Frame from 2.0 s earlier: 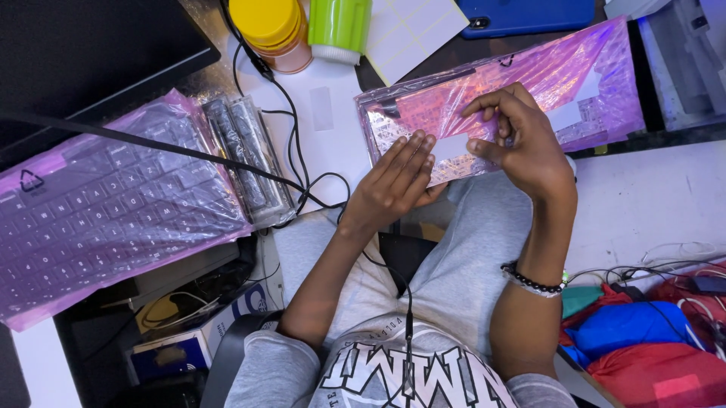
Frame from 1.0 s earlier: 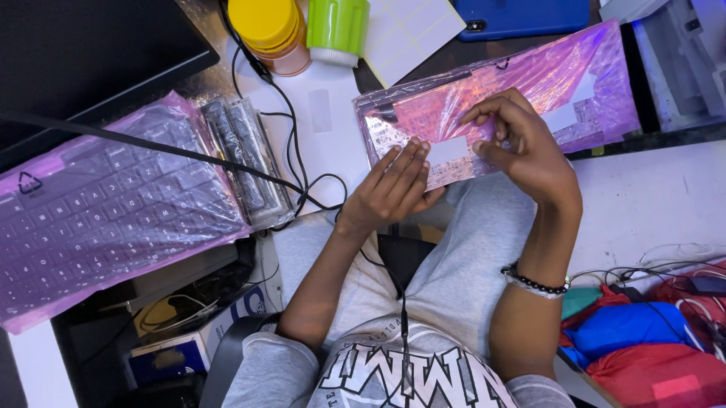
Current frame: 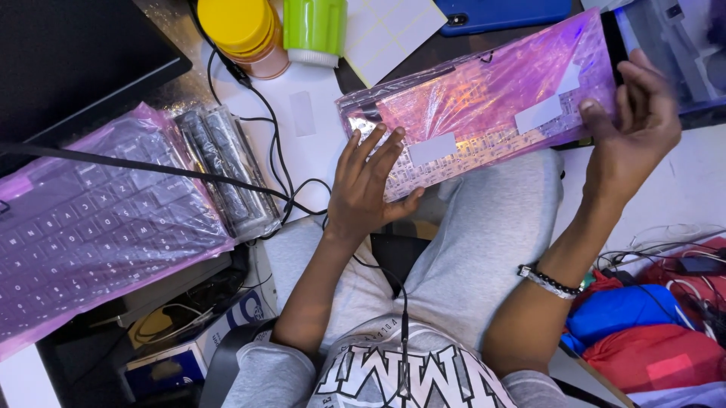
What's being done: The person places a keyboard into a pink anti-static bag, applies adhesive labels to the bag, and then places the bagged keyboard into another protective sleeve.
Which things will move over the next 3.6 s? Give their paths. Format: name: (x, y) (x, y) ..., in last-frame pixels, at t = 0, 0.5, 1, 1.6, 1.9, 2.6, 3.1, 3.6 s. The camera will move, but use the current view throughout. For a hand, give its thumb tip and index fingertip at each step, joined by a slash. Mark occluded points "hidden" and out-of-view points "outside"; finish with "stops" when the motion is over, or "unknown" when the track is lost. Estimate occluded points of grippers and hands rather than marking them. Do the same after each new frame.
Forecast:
left hand: (426, 185)/(401, 148) (360, 143)/(352, 112) (367, 131)/(377, 110) (365, 139)/(379, 118) (377, 148)/(380, 125) (378, 148)/(377, 126) (387, 146)/(386, 122) (390, 148)/(386, 128)
right hand: (591, 106)/(625, 70) (577, 87)/(571, 77) (384, 142)/(381, 121) (385, 150)/(386, 138) (386, 152)/(388, 141) (541, 93)/(551, 93) (513, 101)/(524, 104) (463, 124)/(466, 74)

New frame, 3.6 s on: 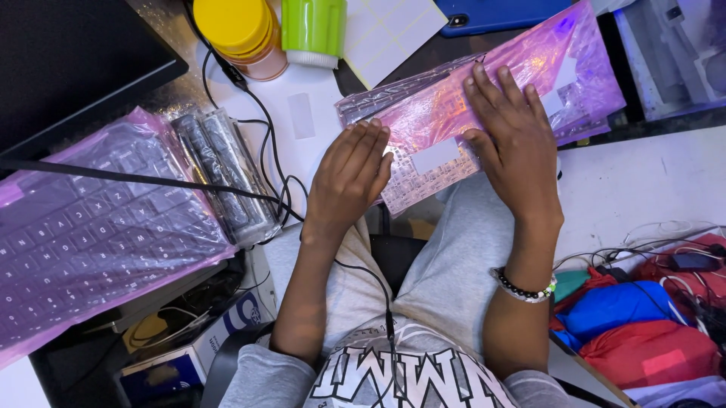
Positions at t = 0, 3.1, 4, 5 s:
keyboard in pink anti-static bag: (492, 107) (476, 110) (488, 110) (493, 116)
small white adhesive label: hidden outside (380, 150) (385, 151)
left hand: (392, 152)/(388, 132) (402, 163)/(372, 152) (399, 171)/(363, 142) (407, 190)/(373, 138)
right hand: (467, 129)/(470, 77) outside (382, 146)/(382, 137) (391, 167)/(385, 130)

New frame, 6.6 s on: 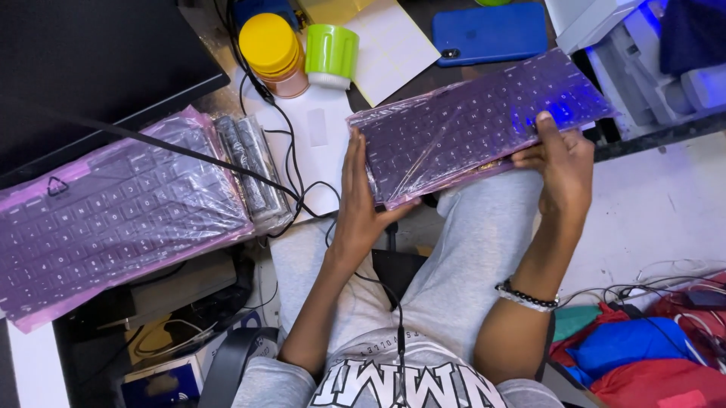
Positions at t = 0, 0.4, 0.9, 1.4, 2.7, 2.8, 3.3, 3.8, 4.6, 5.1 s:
keyboard in pink anti-static bag: (479, 127) (476, 129) (469, 130) (464, 142) stops
left hand: (420, 203)/(358, 135) (416, 202)/(369, 137) (415, 195)/(377, 141) (319, 307)/(322, 310) (337, 285)/(334, 294) (337, 284)/(335, 293) (344, 274)/(340, 290) (336, 273)/(334, 289) (339, 272)/(337, 285) (257, 256)/(241, 261)
right hand: (544, 117)/(533, 136) (522, 137)/(513, 170) (558, 130)/(539, 171) outside (412, 26)/(379, 2) (402, 24)/outside outside outside outside outside

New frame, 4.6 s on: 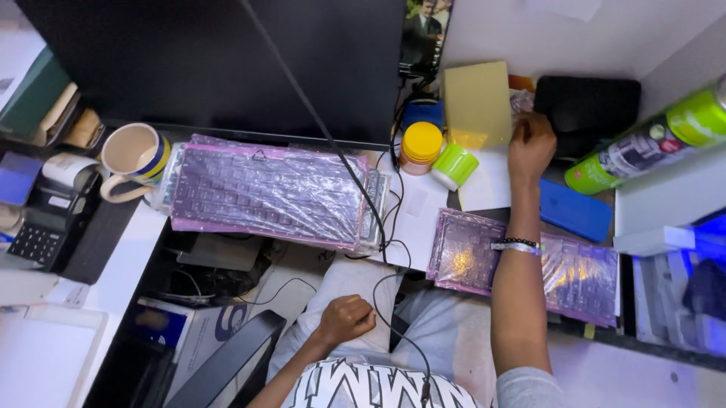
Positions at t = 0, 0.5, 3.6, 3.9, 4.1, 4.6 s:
blue label packet: hidden hidden outside (163, 283) (259, 289) (317, 310)
folded white label sheet: hidden hidden hidden (245, 268) (326, 282) (388, 284)
left hand: (373, 309)/(366, 318) (334, 262)/(329, 260) outside (169, 321)/(205, 313) (254, 326)/(281, 317) (295, 310)/(310, 303)
right hand: (525, 128)/(516, 117) (526, 130)/(513, 131) (543, 108)/(537, 116) unknown

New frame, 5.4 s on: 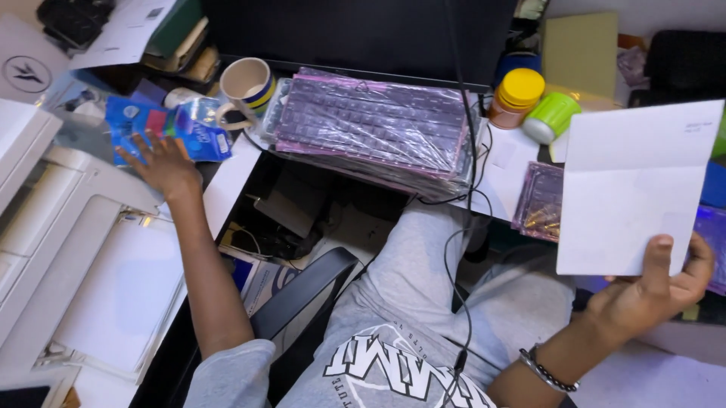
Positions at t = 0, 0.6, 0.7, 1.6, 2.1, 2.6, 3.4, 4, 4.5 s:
blue label packet: (170, 130) (180, 130) (230, 136) stops
folded white label sheet: (635, 187) outside outside (471, 203) (496, 230) (522, 211) (534, 297) (511, 281) (517, 280)
left hand: (190, 161)/(163, 133) (177, 139)/(162, 122) (163, 129)/(152, 112) (459, 227)/(458, 210) (467, 244)/(461, 221) (496, 263)/(467, 202) (486, 295)/(482, 298) (477, 267)/(478, 270) (480, 286)/(477, 276)
right hand: (664, 237)/(690, 239) outside outside (549, 253)/(536, 228) (545, 226)/(534, 215) (558, 224)/(578, 219) (583, 219)/(570, 220) (581, 243)/(555, 240) (560, 273)/(539, 260)

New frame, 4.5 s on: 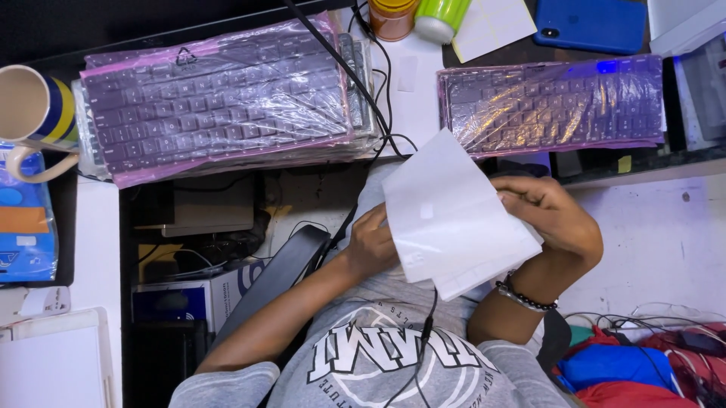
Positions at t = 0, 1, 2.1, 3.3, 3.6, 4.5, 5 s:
folded white label sheet: (457, 218) (423, 147) (471, 211) (379, 183) (400, 186) (547, 219) (520, 188)
left hand: (424, 237)/(416, 229) (415, 212)/(400, 193) (426, 216)/(388, 181) (403, 216)/(405, 192) (412, 227)/(416, 200) (433, 225)/(432, 215) (434, 224)/(439, 216)
right hand: (497, 195)/(472, 186) (515, 195)/(502, 186) (497, 170)/(493, 159) (511, 222)/(513, 180) (464, 240)/(464, 172) (615, 205)/(604, 175) (515, 134)/(507, 103)

